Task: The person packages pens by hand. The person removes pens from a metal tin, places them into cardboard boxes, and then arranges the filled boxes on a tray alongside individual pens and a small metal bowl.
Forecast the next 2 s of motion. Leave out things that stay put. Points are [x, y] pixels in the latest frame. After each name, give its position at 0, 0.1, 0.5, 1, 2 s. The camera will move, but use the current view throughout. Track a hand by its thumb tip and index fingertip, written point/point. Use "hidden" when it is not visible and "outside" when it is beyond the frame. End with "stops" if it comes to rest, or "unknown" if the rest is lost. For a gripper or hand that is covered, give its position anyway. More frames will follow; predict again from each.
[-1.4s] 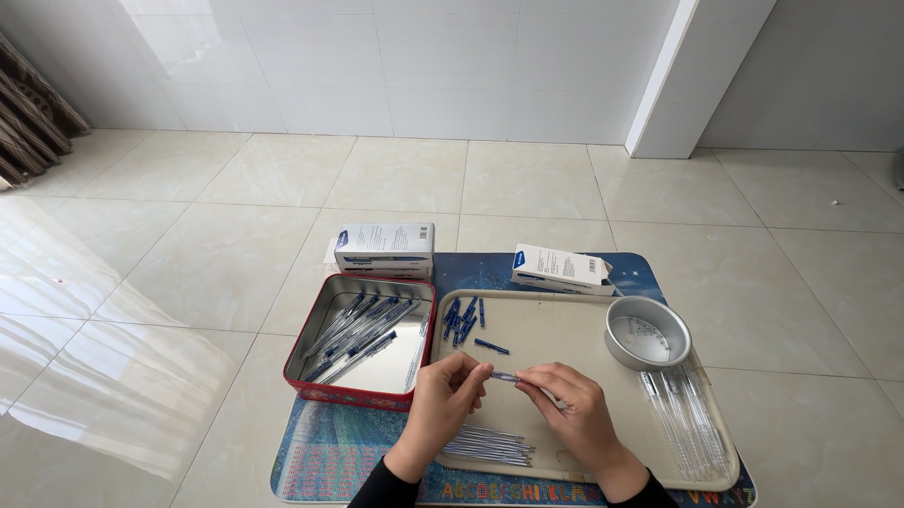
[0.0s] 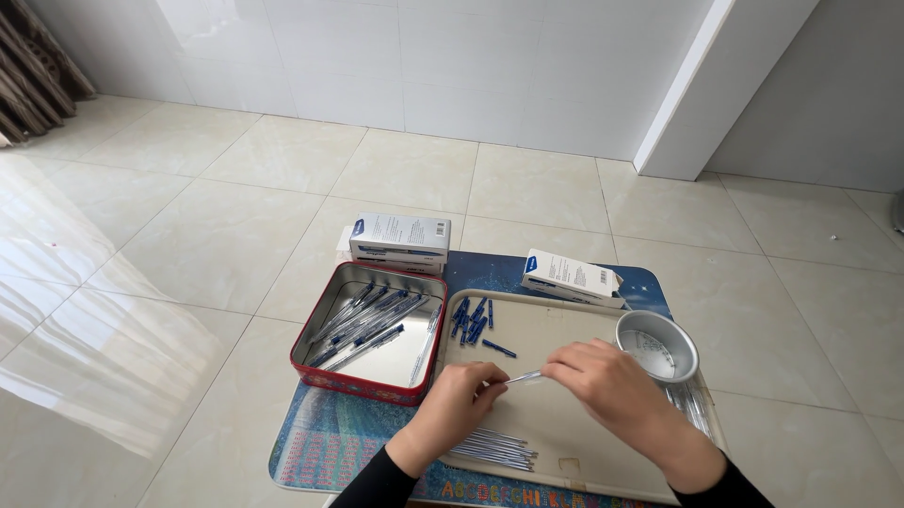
clear plastic pen barrel: [559, 371] [576, 369] [592, 399] [592, 408] [691, 396]
thin pen ink refill: [524, 377] [527, 376] [528, 382] [537, 398] [486, 403]
left hand: [504, 389]/[508, 386] [497, 385]/[501, 384] [494, 385]/[499, 382] [496, 396]/[509, 395] [450, 402]/[463, 394]
right hand: [564, 376]/[547, 372] [573, 378]/[559, 369] [564, 399]/[558, 367] [565, 401]/[559, 405] [697, 401]/[696, 393]

